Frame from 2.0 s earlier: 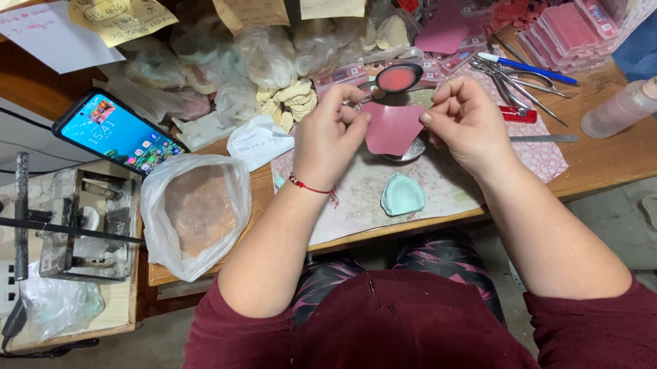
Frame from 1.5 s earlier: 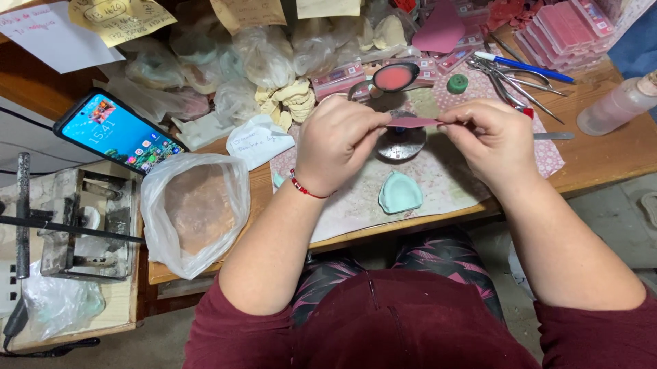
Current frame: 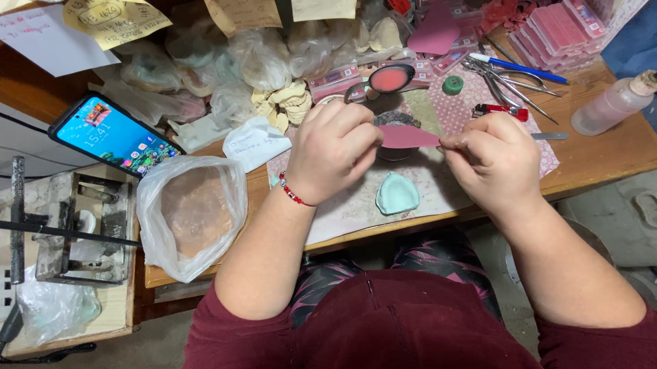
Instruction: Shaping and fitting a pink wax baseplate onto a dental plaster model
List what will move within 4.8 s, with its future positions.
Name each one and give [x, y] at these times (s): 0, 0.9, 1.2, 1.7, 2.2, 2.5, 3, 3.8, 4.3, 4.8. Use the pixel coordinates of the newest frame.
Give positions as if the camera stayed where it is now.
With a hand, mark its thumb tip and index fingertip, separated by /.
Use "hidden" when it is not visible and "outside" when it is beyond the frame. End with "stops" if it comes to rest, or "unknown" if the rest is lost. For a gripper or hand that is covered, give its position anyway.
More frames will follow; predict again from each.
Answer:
pink wax sheet: [408, 136] [389, 135] [388, 139] [405, 121] [418, 120] [396, 119] [389, 118] [385, 133] [404, 121] [415, 121]
left hand: [375, 135]/[371, 138] [360, 123]/[357, 110] [361, 125]/[357, 112] [375, 126]/[387, 115] [388, 129]/[384, 137] [364, 121]/[358, 128] [359, 116]/[361, 118] [357, 116]/[354, 106] [371, 119]/[377, 111] [381, 127]/[377, 132]
right hand: [445, 140]/[447, 144] [417, 122]/[433, 105] [414, 123]/[430, 105] [431, 122]/[429, 114] [461, 115]/[455, 111] [433, 124]/[432, 127] [423, 128]/[422, 120] [413, 124]/[429, 114] [441, 120]/[442, 113] [457, 109]/[452, 109]

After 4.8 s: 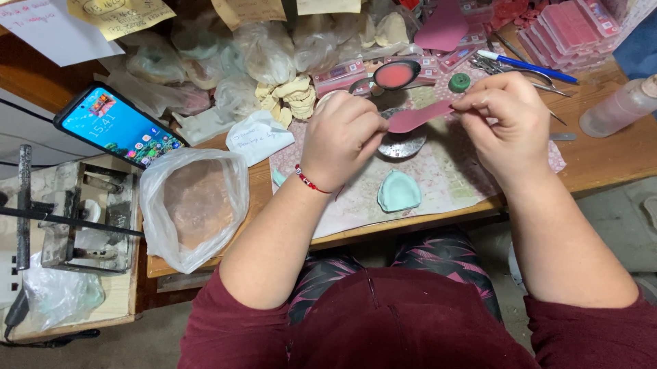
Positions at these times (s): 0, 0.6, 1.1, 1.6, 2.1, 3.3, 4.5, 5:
pink wax sheet: [419, 117] [402, 181] [403, 187] [402, 187] [403, 188] [399, 189] [413, 210] [423, 207]
mint green full-palate dental model: [398, 192] [398, 192] [398, 192] [398, 192] [398, 192] hidden [400, 207] [411, 224]
left hand: [384, 122]/[380, 127] [368, 187]/[366, 190] [381, 211]/[373, 212] [386, 212]/[377, 215] [387, 214]/[384, 210] [394, 209]/[375, 151] [393, 211]/[376, 164] [411, 224]/[429, 217]
right hand: [462, 106]/[457, 104] [440, 174]/[437, 169] [442, 185]/[438, 194] [439, 187]/[432, 195] [438, 192]/[427, 195] [428, 209]/[404, 199] [409, 213]/[404, 188] [426, 194]/[416, 168]

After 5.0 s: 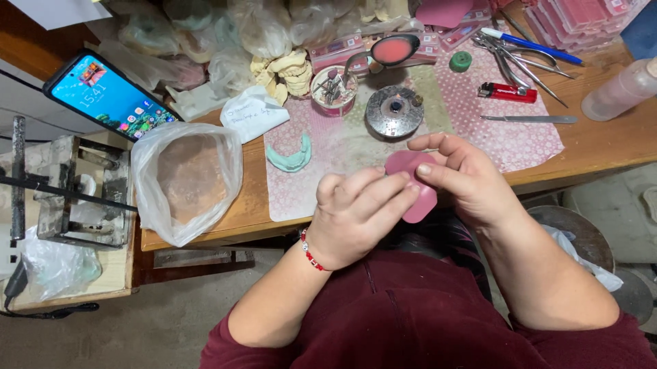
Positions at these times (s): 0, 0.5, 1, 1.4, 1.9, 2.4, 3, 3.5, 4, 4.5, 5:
pink wax sheet: [414, 182] [405, 194] [397, 202] [415, 197] [406, 208] [398, 182] [387, 155] [387, 155] [388, 157] [378, 152] [371, 152]
mint green full-palate dental model: [397, 189] [403, 206] [397, 210] [398, 187] [390, 190] [398, 164] [369, 151] [369, 151] [370, 153] [356, 148] [349, 148]
translucent alcohol torch bottle: [621, 92] [621, 92] [621, 92] [621, 92] [621, 92] [640, 87] [432, 172] [421, 171] [422, 175] [426, 191] [420, 197]
left hand: [400, 199]/[418, 192] [400, 214]/[398, 188] [397, 221]/[392, 190] [357, 171]/[363, 145] [411, 209]/[402, 203] [389, 176]/[393, 172] [377, 167]/[372, 135] [378, 167]/[372, 134] [377, 166]/[370, 135] [367, 161]/[361, 131] [357, 158]/[354, 130]
right hand: [418, 171]/[409, 145] [405, 225]/[406, 185] [400, 220]/[406, 195] [422, 214]/[421, 207] [519, 154]/[524, 159] [598, 100]/outside [409, 197]/[442, 148] [406, 189]/[426, 146] [410, 191]/[427, 152] [420, 206]/[431, 173] [416, 212]/[425, 177]

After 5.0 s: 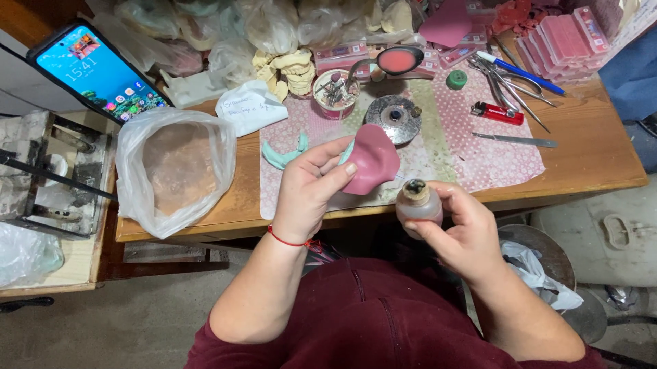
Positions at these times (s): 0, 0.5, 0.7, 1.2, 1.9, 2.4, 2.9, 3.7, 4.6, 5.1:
pink wax sheet: [371, 160] [367, 159] [373, 164] [376, 166] [384, 197] [394, 219] [413, 209] hidden [415, 230] [414, 226]
mint green full-palate dental model: [349, 154] [346, 153] [353, 156] [359, 156] [386, 179] [396, 197] [407, 218] [420, 248] [418, 236] [411, 236]
translucent alcohol torch bottle: [419, 207] [421, 201] [426, 182] [455, 184] [607, 122] stops
left hand: [357, 164]/[354, 137] [361, 170]/[356, 140] [364, 172]/[358, 140] [363, 173]/[358, 139] [377, 183]/[372, 157] [403, 192]/[406, 163] [412, 231]/[417, 190] [419, 257]/[425, 230] [412, 254]/[422, 264] [416, 240]/[413, 214]
right hand: [409, 222]/[421, 189] [405, 206]/[420, 169] [406, 200]/[421, 160] [440, 203]/[459, 170] [621, 141]/outside [406, 234]/[402, 209] [408, 233]/[416, 198] [416, 261]/[422, 238] [441, 235]/[422, 229] [418, 259]/[410, 211]

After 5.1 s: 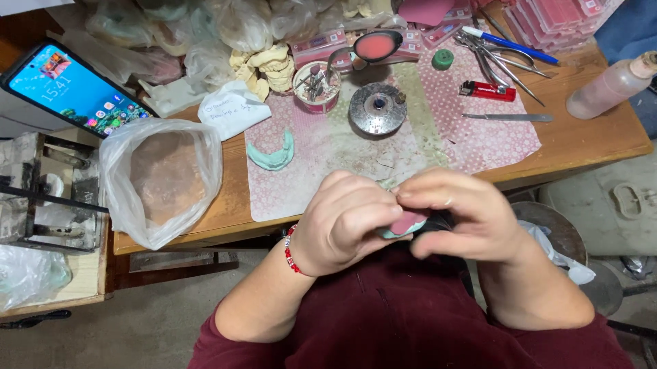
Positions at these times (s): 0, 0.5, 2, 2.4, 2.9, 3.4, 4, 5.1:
pink wax sheet: [406, 220] [405, 212] [401, 214] [404, 259] [393, 202] [384, 152] [376, 147] [367, 149]
mint green full-palate dental model: [403, 231] [407, 224] [409, 228] [415, 245] [384, 216] [389, 166] [368, 151] [377, 161]
translucent alcohol torch bottle: [608, 89] [608, 89] [608, 89] [608, 89] [608, 89] [523, 131] [414, 179] [432, 164]
left hand: [408, 236]/[401, 210] [400, 230]/[401, 191] [387, 230]/[397, 220] [401, 248]/[413, 176] [389, 200]/[389, 186] [368, 168]/[362, 146] [378, 175]/[355, 151] [358, 165]/[345, 147]
right hand: [413, 253]/[402, 204] [428, 230]/[428, 192] [405, 230]/[401, 197] [431, 254]/[403, 262] [609, 96]/outside [505, 148]/[534, 116] [398, 206]/[420, 156] [421, 188]/[440, 142]

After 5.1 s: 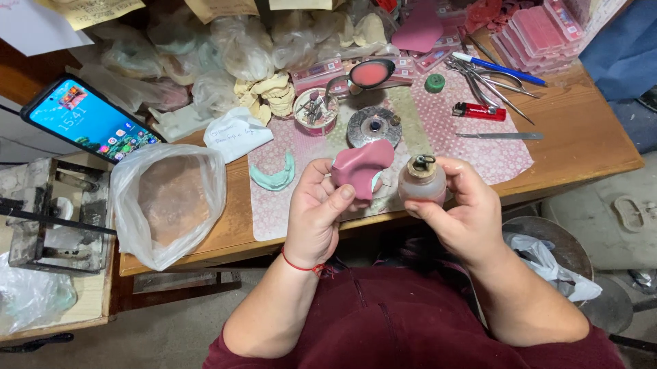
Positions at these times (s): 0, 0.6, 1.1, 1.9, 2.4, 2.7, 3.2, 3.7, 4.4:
pink wax sheet: [361, 169] [370, 173] [373, 173] [365, 208] [384, 235] [381, 229] [396, 227] [395, 243] [398, 244]
mint green full-palate dental model: [372, 180] [376, 183] [358, 175] [376, 216] [390, 246] [385, 238] [401, 235] [401, 250] [402, 250]
translucent alcohol torch bottle: [422, 182] [452, 177] [451, 183] [574, 119] stops
left hand: [353, 184]/[341, 167] [363, 193]/[347, 171] [369, 199]/[351, 175] [367, 197]/[351, 156] [365, 210]/[374, 177] [385, 248]/[387, 213] [383, 236]/[388, 225] [406, 274]/[406, 236] [402, 267]/[398, 235]
right hand: [415, 205]/[431, 161] [430, 199]/[454, 157] [432, 206]/[447, 169] [533, 148]/[575, 128] [390, 251]/[387, 220] [388, 246]/[388, 216] [390, 238]/[390, 213] [397, 260]/[400, 221] [404, 263]/[399, 232]

